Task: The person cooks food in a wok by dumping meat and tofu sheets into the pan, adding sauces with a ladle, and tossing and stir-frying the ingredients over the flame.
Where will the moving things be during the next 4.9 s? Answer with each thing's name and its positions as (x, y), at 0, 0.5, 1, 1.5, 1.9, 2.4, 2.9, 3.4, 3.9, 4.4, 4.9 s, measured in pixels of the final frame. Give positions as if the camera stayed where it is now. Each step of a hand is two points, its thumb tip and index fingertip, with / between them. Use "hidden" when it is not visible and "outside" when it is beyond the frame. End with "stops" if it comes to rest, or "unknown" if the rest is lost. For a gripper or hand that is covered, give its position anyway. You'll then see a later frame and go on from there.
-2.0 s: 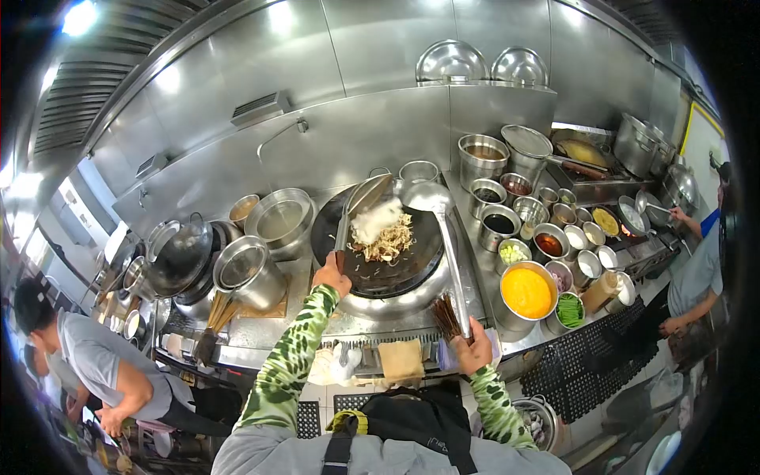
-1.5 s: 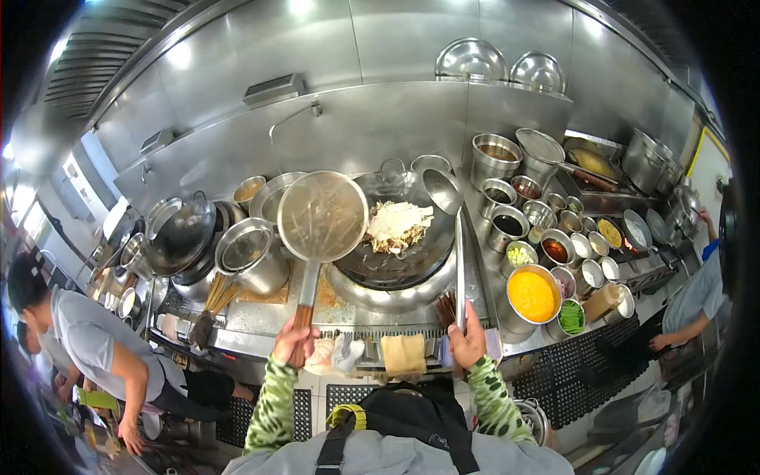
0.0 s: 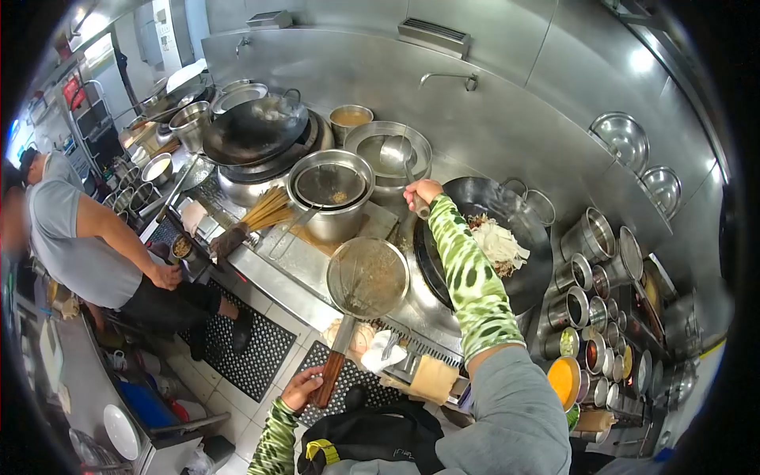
long-handled steel ladle: (404, 164) (407, 165) (512, 230) (578, 285) (539, 304) (621, 379) (616, 385) (614, 336) (559, 292) (603, 337) (612, 337)
pile of tofu sheets and meat: (498, 246) (498, 246) (498, 246) (495, 252) (488, 258) (501, 259) (501, 258) (493, 255) stops
left hand: (319, 380)/(326, 369) (309, 376)/(311, 368) (356, 342)/(356, 332) (493, 325)/(490, 320) (504, 325)/(494, 324) (503, 323)/(496, 320) (502, 324)/(493, 322) (500, 326)/(489, 325) (507, 328)/(495, 329) stops
right hand: (406, 189)/(407, 190) (416, 185)/(415, 188) (532, 264)/(524, 268) (525, 380)/(546, 357) (494, 385)/(510, 368) (587, 426)/(597, 413) (587, 425)/(592, 415) (590, 410)/(597, 389) (518, 377)/(534, 358) (575, 381)/(586, 367) (595, 386)/(597, 372)

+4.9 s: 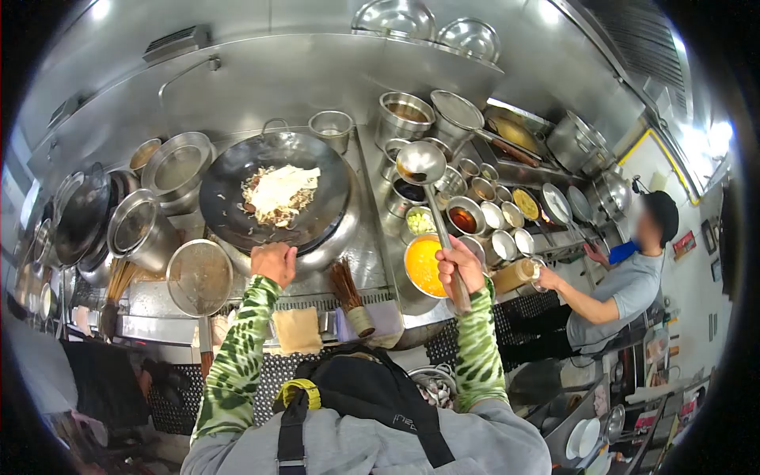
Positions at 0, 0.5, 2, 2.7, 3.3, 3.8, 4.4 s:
long-handled steel ladle: (430, 194) (314, 184) (319, 186) (418, 159) (429, 157) (427, 160) (423, 152)
black wok: (274, 194) (251, 197) (263, 192) (274, 185) stops
pile of tofu sheets and meat: (280, 195) (260, 194) (269, 190) (279, 185) stops
right hand: (445, 251)/(442, 236) (332, 280)/(341, 249) (342, 277)/(349, 247) (419, 205)/(421, 196) (429, 202)/(430, 192) stops

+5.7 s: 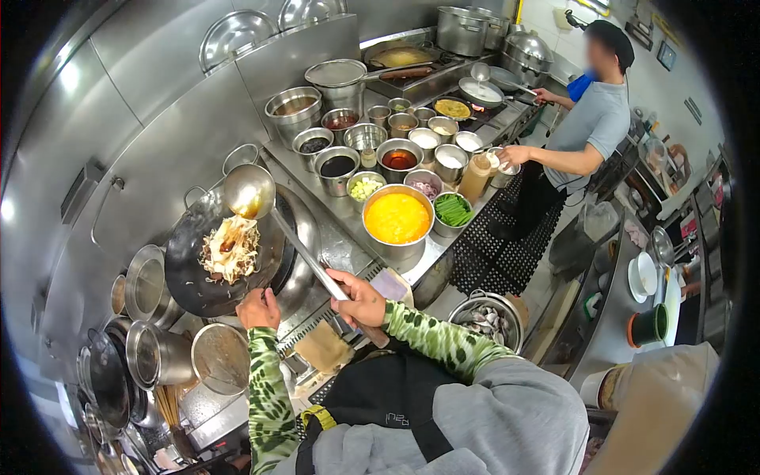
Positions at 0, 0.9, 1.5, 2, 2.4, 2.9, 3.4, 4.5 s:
long-handled steel ladle: (278, 218) (281, 199) (285, 180) (360, 174) (360, 179) (375, 181) (396, 184) (435, 182)
left hand: (269, 290)/(265, 296) (303, 260)/(296, 254) (322, 242)/(315, 227) (370, 228)/(369, 216) (370, 233)/(370, 224) (376, 241)/(375, 232) (389, 240)/(387, 237) (418, 224)/(425, 225)
right hand: (334, 305)/(328, 272) (356, 271)/(334, 247) (469, 123)/(468, 122) (482, 151)/(487, 147) (489, 132)/(491, 131) (514, 170)/(514, 169) (480, 168)/(494, 157) (500, 198)/(502, 172)

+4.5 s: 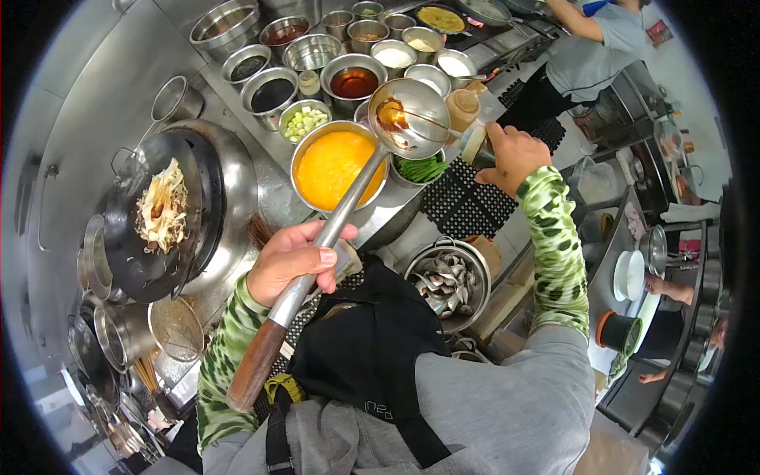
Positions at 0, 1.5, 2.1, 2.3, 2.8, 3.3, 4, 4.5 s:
long-handled steel ladle: (374, 164) (221, 193) (192, 224) (192, 221) (202, 198) (162, 188) (120, 266) (132, 274)
white-capped squeeze bottle of brown sauce: (484, 147) hidden (447, 96) (447, 96) (447, 96) (447, 96) hidden hidden
small squeeze bottle of dark sauce: (310, 85) (310, 85) (298, 64) (278, 76) (292, 95) (300, 60) hidden hidden
left hand: (330, 254)/(353, 234) (206, 297)/(230, 268) (198, 298)/(217, 274) (201, 283)/(222, 263) (212, 251)/(233, 233) (176, 272)/(199, 240) (173, 275)/(181, 257) (238, 351)/(207, 341)
right hand: (487, 175)/(497, 137) (443, 87)/(452, 79) (281, 59)/(297, 40) (263, 91)/(276, 60) (294, 115)/(295, 84) (278, 74)/(302, 47) (188, 309)/(176, 299) (192, 301)/(183, 283)

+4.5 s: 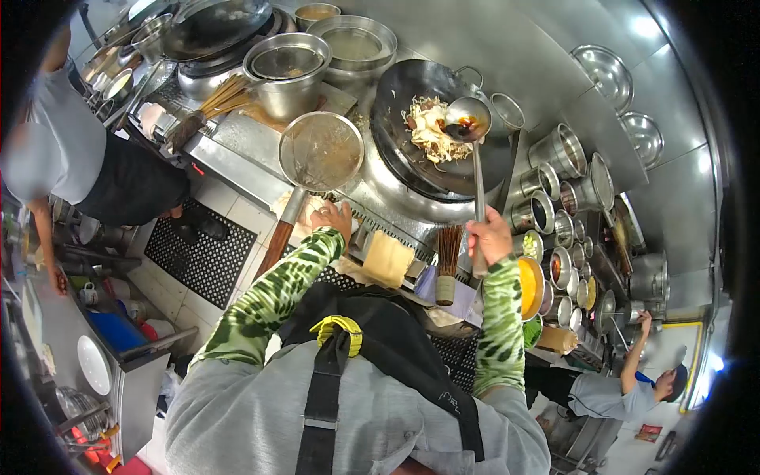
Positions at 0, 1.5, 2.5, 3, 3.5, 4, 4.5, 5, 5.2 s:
long-handled steel ladle: (476, 148) (492, 169) (480, 163) (487, 161) (477, 168) (525, 167) (496, 193) (496, 180) (489, 161)
black wok: (437, 128) (439, 135) (440, 143) (437, 155) (444, 144) (444, 145) (445, 150) (444, 132) (445, 134)
pile of tofu sheets and meat: (435, 131) (437, 142) (444, 143) (459, 119) (438, 147) (443, 135) (446, 166) (441, 140) (438, 138)
white cloth: (332, 214) (422, 195) (413, 208) (400, 232) (425, 193) (416, 202) (400, 202) (417, 180) (421, 181)
left hand: (339, 241)/(339, 201) (433, 183)/(432, 188) (421, 197)/(424, 204) (413, 214)/(416, 220) (434, 181)/(437, 188) (428, 194)/(428, 199) (412, 189)/(412, 195) (429, 164)/(431, 171) (434, 165)/(433, 172)
right hand: (472, 222)/(474, 207) (512, 288)/(524, 253) (510, 271)/(513, 238) (512, 263)/(514, 228) (524, 282)/(524, 244) (521, 262)/(528, 232) (510, 228)/(504, 230) (495, 207)/(494, 212) (468, 223)/(471, 210)

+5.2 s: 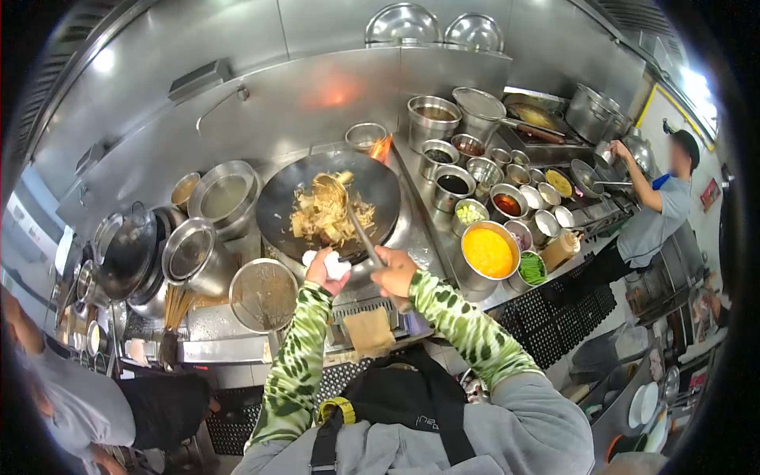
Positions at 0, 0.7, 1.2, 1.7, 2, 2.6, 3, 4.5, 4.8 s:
long-handled steel ladle: (349, 214) (349, 203) (356, 175) (353, 216) (369, 245) (343, 208) (341, 224) (339, 220) (345, 232)
black wok: (329, 208) (321, 209) (320, 207) (322, 208) (320, 232) (333, 217) (329, 217) (316, 209) (314, 208)
pile of tofu sheets and meat: (329, 214) (320, 215) (323, 213) (326, 219) (319, 228) (325, 202) (329, 222) (309, 223) (304, 224)
white cloth: (331, 265) (332, 265) (334, 265) (337, 265) (336, 271) (348, 300) (340, 280) (341, 262) (340, 262)
left hand: (328, 247)/(333, 250) (330, 250)/(333, 253) (333, 251)/(336, 252) (336, 256)/(340, 258) (336, 261)/(341, 263) (346, 290)/(357, 292) (340, 270)/(347, 272) (341, 250)/(346, 252) (341, 250)/(345, 253)
right hand: (374, 270)/(372, 256) (400, 272)/(393, 244) (384, 237)/(384, 216) (446, 272)/(425, 248) (487, 285)/(463, 261) (432, 260)/(413, 237) (432, 264)/(414, 241) (401, 278)/(399, 251) (406, 309)/(403, 280)

